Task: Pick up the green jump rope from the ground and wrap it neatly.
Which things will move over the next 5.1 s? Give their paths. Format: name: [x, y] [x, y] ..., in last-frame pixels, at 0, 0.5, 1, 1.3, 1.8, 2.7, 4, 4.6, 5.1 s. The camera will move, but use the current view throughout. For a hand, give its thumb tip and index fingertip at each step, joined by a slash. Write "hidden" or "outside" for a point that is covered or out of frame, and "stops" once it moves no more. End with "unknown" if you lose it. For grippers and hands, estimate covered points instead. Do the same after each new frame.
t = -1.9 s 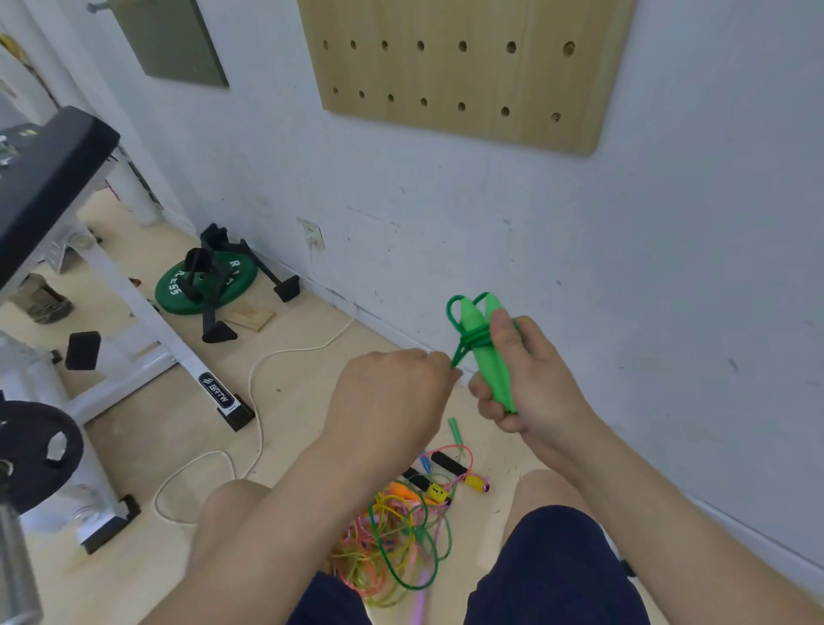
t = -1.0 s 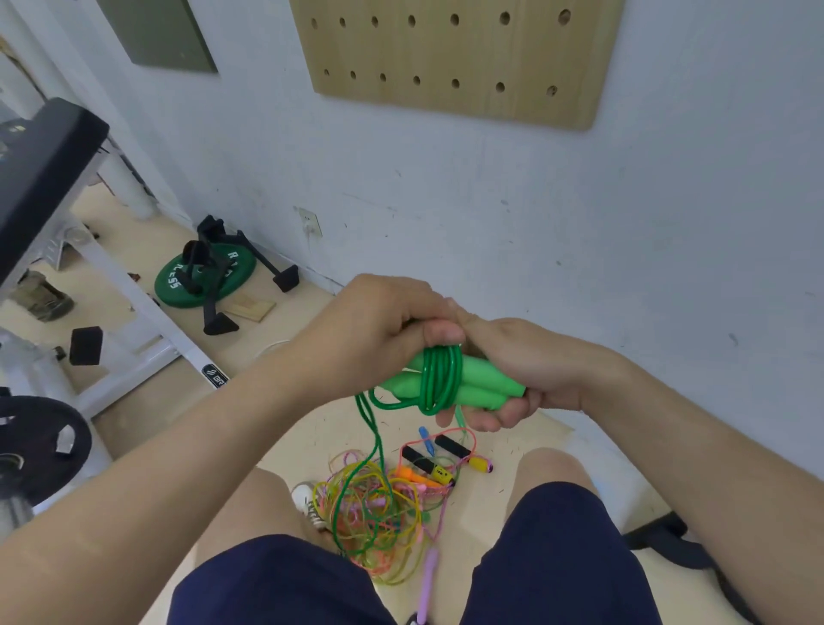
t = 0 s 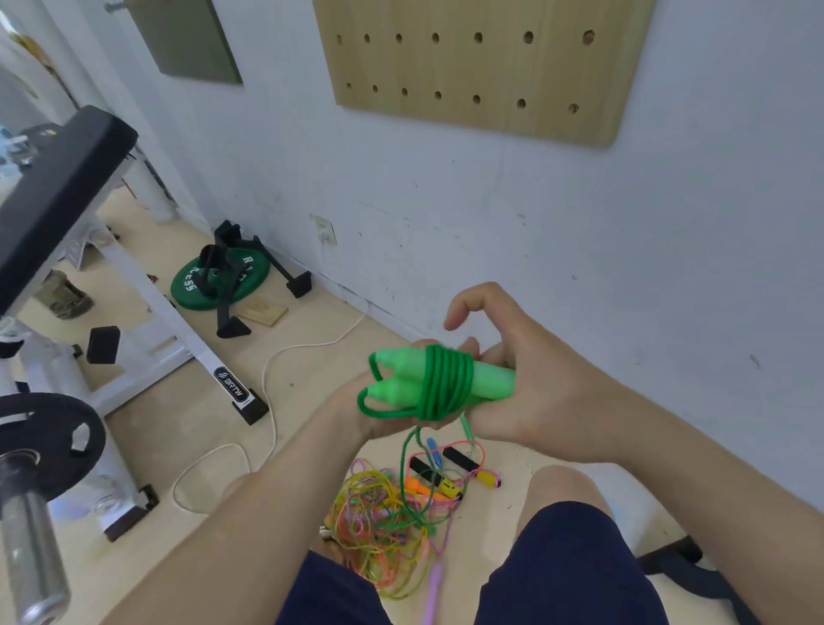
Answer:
green jump rope: [443, 381] [481, 330] [444, 340] [450, 409] [443, 413] [443, 341] [431, 412] [443, 361] [439, 394]
left hand: [426, 357]/[435, 375] [451, 373]/[435, 380] [458, 351]/[452, 399] [449, 379]/[445, 380] [467, 346]/[448, 392] [459, 379]/[460, 405] [469, 364]/[446, 378] [433, 437]/[422, 430] [425, 435]/[403, 453]
right hand: [464, 422]/[445, 340] [498, 373]/[489, 341] [476, 356]/[469, 326] [493, 394]/[469, 371] [423, 361]/[455, 384] [481, 300]/[479, 337] [426, 317]/[435, 392] [480, 339]/[478, 359] [466, 353]/[467, 378]

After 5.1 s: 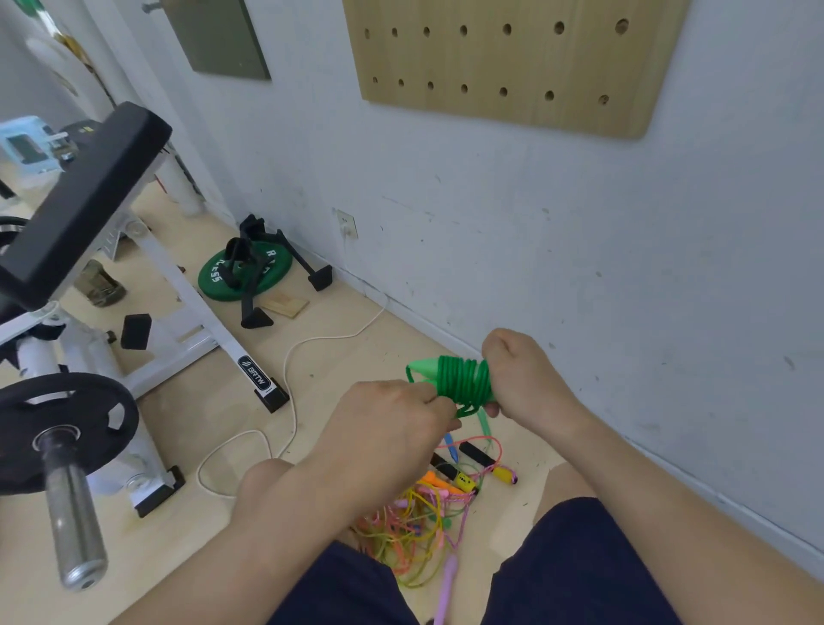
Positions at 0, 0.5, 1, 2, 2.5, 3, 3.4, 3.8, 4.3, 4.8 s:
green jump rope: [462, 381] [462, 415] [473, 377] [505, 383] [532, 355] [509, 331] [502, 362] [511, 400] [526, 383] [518, 400]
left hand: [448, 420]/[426, 437] [445, 421]/[428, 412] [487, 330]/[487, 343] [504, 378]/[483, 383] [502, 327]/[520, 344] [467, 355]/[474, 378] [479, 410]/[463, 399] [519, 395]/[509, 369] [497, 329]/[502, 343] [466, 357]/[453, 349]
right hand: [490, 343]/[491, 367] [475, 371]/[484, 388] [502, 293]/[511, 348] [500, 318]/[530, 351] [543, 280]/[572, 328] [545, 328]/[551, 342] [521, 308]/[535, 344] [499, 334]/[494, 383] [500, 368]/[489, 382] [490, 393]/[513, 405]

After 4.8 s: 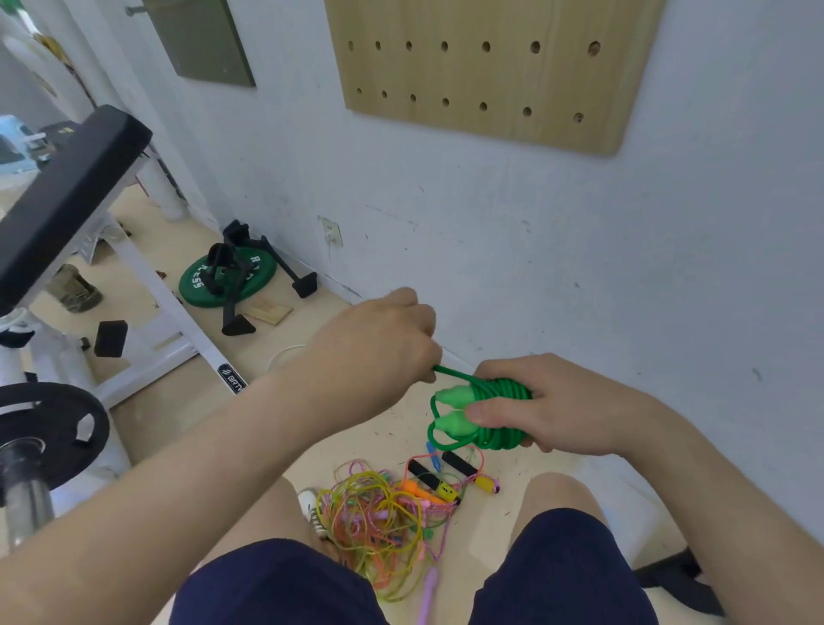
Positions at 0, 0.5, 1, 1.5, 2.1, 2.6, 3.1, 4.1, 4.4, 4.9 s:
green jump rope: [489, 414] [503, 399] [503, 398] [505, 396] [508, 398] [501, 399] [499, 404] [501, 428] [517, 448] [526, 396]
left hand: [439, 370]/[427, 361] [475, 334]/[458, 345] [469, 358]/[464, 349] [482, 352]/[476, 341] [465, 368]/[461, 360] [472, 381]/[460, 374] [455, 357]/[469, 337] [471, 389]/[478, 382] [485, 411]/[495, 397] [492, 378]/[506, 331]
right hand: [461, 406]/[484, 418] [475, 376]/[488, 398] [475, 374]/[496, 400] [479, 372]/[494, 396] [477, 375]/[494, 398] [470, 382]/[499, 405] [470, 385]/[497, 412] [474, 391]/[476, 431] [487, 408]/[496, 460] [514, 350]/[490, 400]

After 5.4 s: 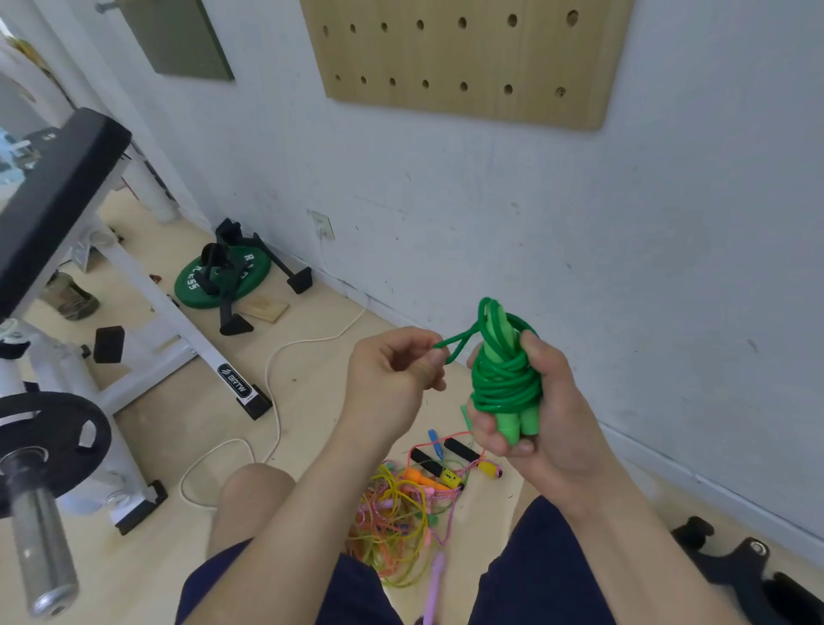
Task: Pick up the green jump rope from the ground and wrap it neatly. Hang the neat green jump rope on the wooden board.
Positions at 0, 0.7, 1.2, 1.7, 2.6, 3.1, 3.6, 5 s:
green jump rope: [506, 375] [528, 354] [516, 324] [403, 298] outside hidden hidden hidden
left hand: [434, 356]/[444, 352] [501, 316]/[414, 335] [443, 303]/[397, 355] [416, 132]/[425, 178] outside unknown
right hand: [509, 339]/[474, 381] [572, 289]/[501, 333] [531, 265]/[487, 319] [450, 176]/[402, 197] outside unknown

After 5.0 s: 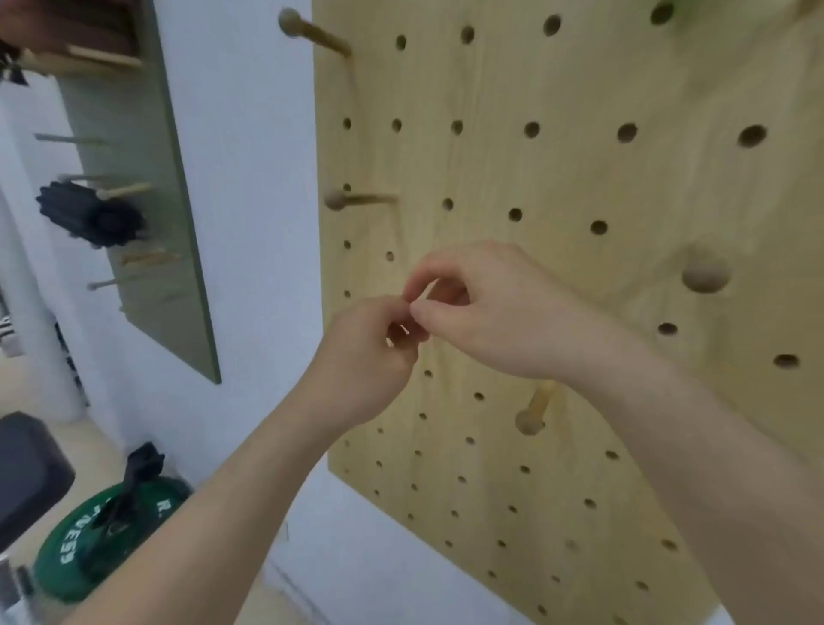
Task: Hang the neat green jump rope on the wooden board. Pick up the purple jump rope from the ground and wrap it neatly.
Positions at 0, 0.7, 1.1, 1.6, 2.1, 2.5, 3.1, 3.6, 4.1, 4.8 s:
left hand: [409, 330]/[431, 342] outside outside outside outside outside outside outside outside outside
right hand: [410, 301]/[397, 313] outside outside outside outside outside outside outside outside outside

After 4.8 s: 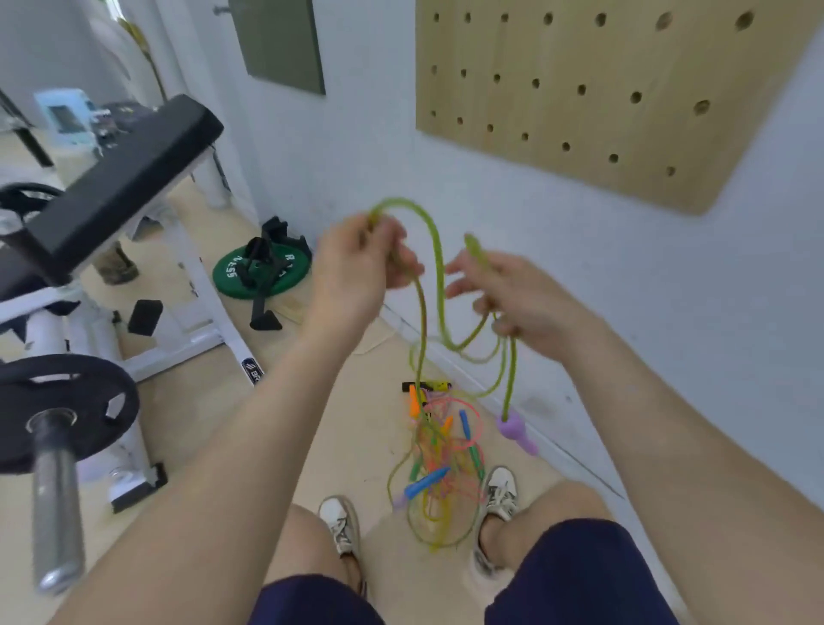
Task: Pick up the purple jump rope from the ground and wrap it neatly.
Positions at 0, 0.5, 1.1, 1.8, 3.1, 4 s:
purple-handled jump rope with yellow-green cord: [463, 329] [471, 355] [478, 311] [482, 382] [477, 446] [483, 451]
tangled bunch of multicolored jump ropes: [439, 470] [447, 573] [471, 545] [462, 501] [488, 592] [488, 592]
left hand: [384, 225]/[404, 239] [449, 234]/[425, 196] [451, 418]/[451, 425] [420, 294]/[430, 312] [444, 388]/[423, 369] [445, 338]/[468, 361]
right hand: [457, 255]/[446, 275] [457, 318]/[457, 347] [500, 165]/[510, 187] [456, 367]/[440, 352] [510, 276]/[480, 278] [468, 418]/[451, 438]

